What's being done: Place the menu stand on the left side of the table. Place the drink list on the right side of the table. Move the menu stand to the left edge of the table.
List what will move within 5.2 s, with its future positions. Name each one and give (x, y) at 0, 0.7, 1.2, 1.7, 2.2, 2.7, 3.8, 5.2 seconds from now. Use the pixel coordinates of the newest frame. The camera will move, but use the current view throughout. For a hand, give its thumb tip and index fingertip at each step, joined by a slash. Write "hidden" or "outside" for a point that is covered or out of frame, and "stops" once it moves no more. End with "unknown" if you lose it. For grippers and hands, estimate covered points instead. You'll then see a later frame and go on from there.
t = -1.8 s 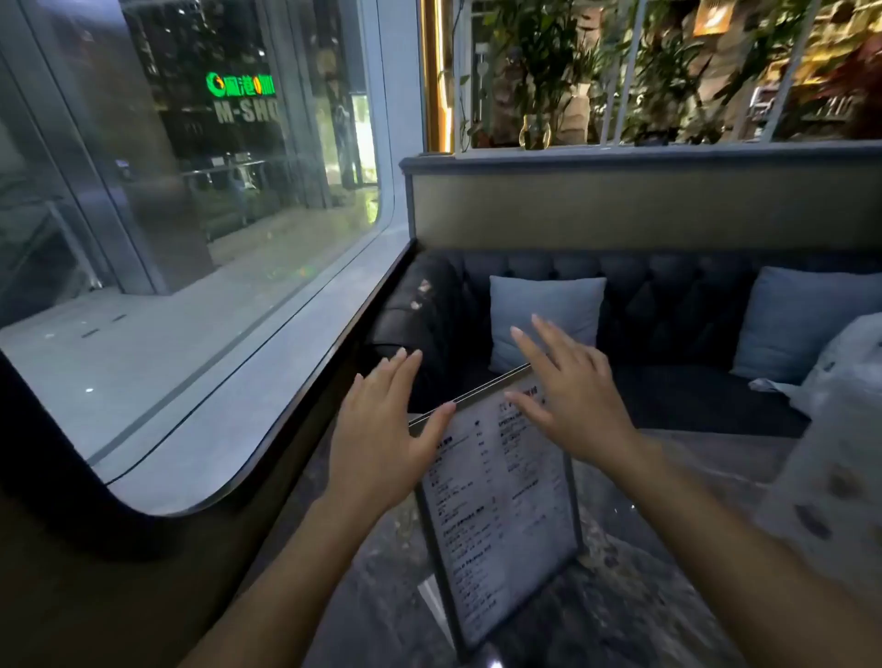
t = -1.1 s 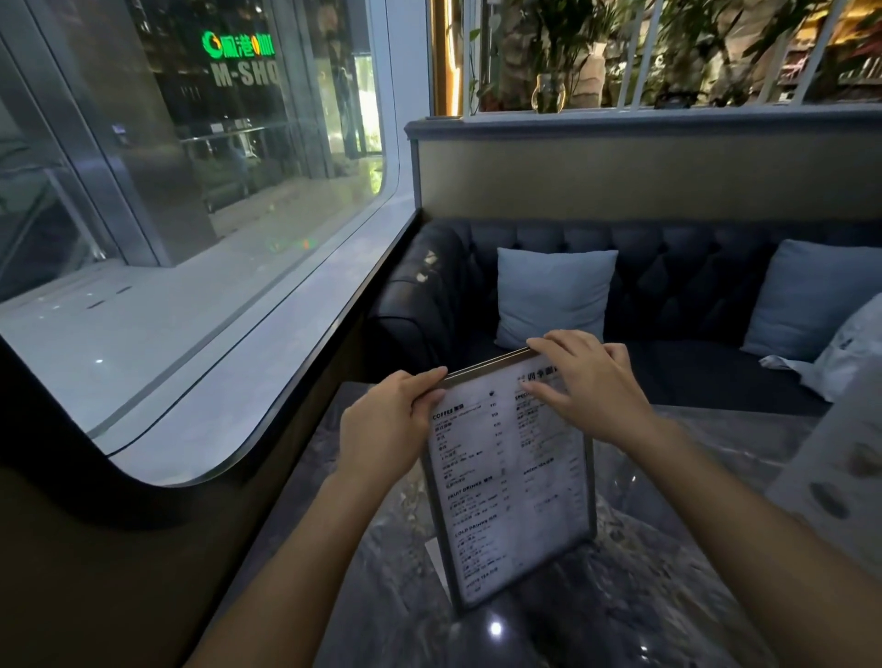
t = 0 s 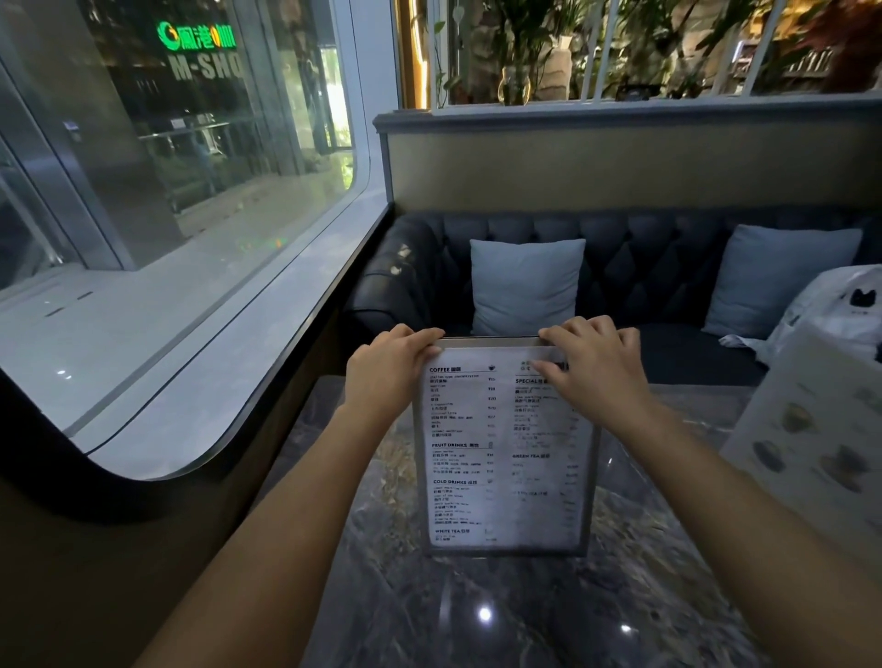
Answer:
acrylic drink list with pictures: (810, 434) (810, 434) (810, 434) (815, 506) (783, 534) (776, 531) (781, 524) (797, 558)
left hand: (433, 342)/(438, 326) (588, 328)/(573, 300) outside outside outside (746, 430)/(713, 394) (727, 536)/(758, 548) (434, 507)/(426, 496)
right hand: (533, 357)/(540, 334) (694, 356)/(704, 323) outside outside outside outside outside (586, 521)/(592, 510)

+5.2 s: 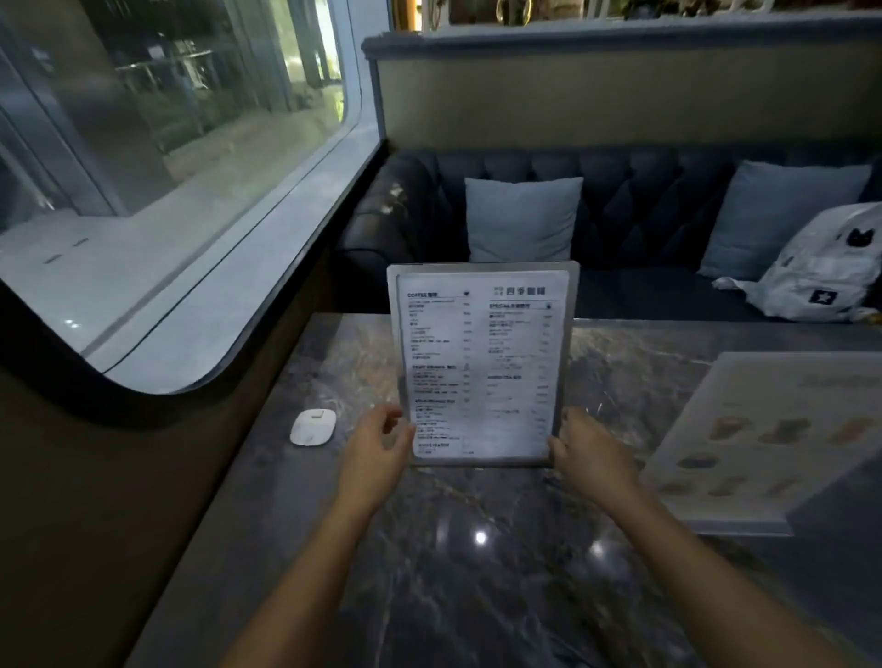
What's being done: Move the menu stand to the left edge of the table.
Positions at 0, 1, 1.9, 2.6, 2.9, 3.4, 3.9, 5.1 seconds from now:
metal-framed text menu stand: (481, 366) (481, 366) (192, 522) (178, 637) (181, 627) (178, 628) (179, 622) (25, 629)
left hand: (413, 419)/(406, 410) (402, 406)/(406, 397) outside/(86, 666) outside outside outside outside outside
right hand: (551, 433)/(558, 424) (542, 387)/(544, 381) (290, 476)/(304, 462) (274, 537)/(280, 512) (334, 572)/(325, 539) (349, 612)/(324, 550) (348, 611)/(328, 545) (256, 597)/(233, 538)

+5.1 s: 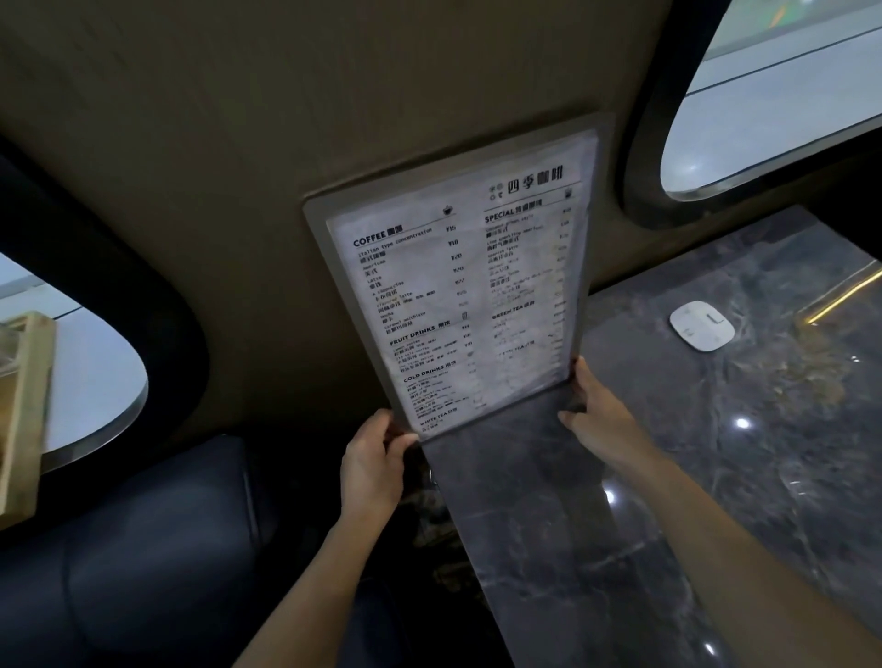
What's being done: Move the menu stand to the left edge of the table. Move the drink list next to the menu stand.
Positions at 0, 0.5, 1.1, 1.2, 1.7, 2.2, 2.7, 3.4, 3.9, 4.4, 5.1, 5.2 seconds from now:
metal-framed text menu stand: (469, 287) (461, 282) (435, 291) stops
acrylic drink list with pictures: hidden hidden outside outside outside hidden hidden outside outside (860, 246) (836, 160) (824, 153)
left hand: (411, 433)/(405, 434) (414, 431)/(398, 430) (640, 492)/(607, 467) (700, 524)/(667, 490) outside outside outside outside (649, 300)/(647, 307) (674, 259)/(674, 270) (663, 148)/(668, 147) (666, 140)/(672, 134)
right hand: (558, 408)/(574, 350) (549, 404)/(563, 345) (689, 512)/(721, 461) (752, 567)/(791, 513) outside outside outside outside outside (828, 323)/(852, 328) (793, 241)/(809, 244) (782, 232)/(797, 233)

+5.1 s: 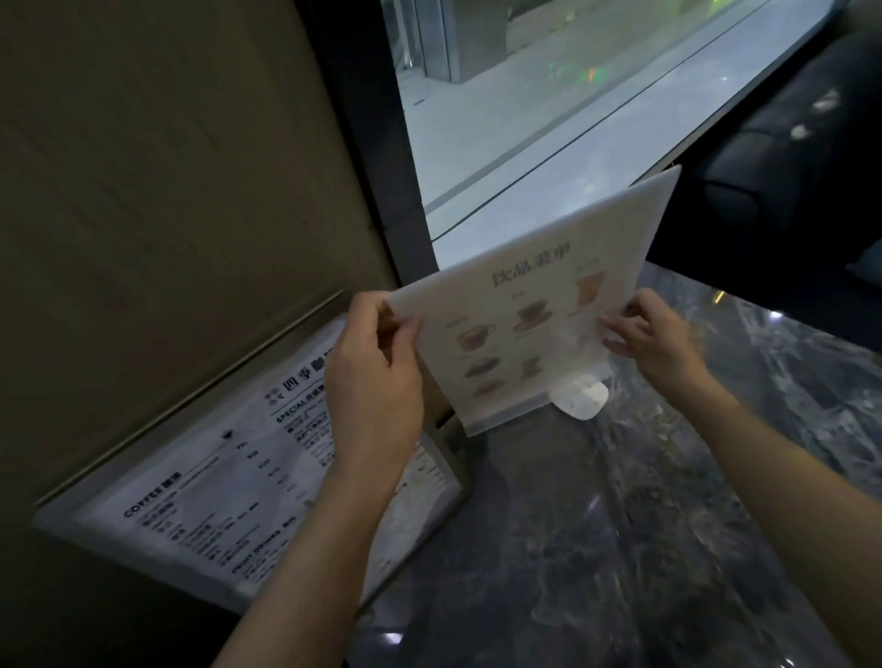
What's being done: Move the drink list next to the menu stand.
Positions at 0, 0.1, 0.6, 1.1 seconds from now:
acrylic drink list with pictures: (531, 314) (519, 311) (487, 315) (488, 312)
left hand: (416, 315)/(415, 317) (413, 311)/(410, 310) (410, 314)/(402, 298) (405, 308)/(397, 286)
right hand: (602, 315)/(611, 318) (591, 308)/(597, 311) (549, 286)/(546, 291) (544, 295)/(542, 280)

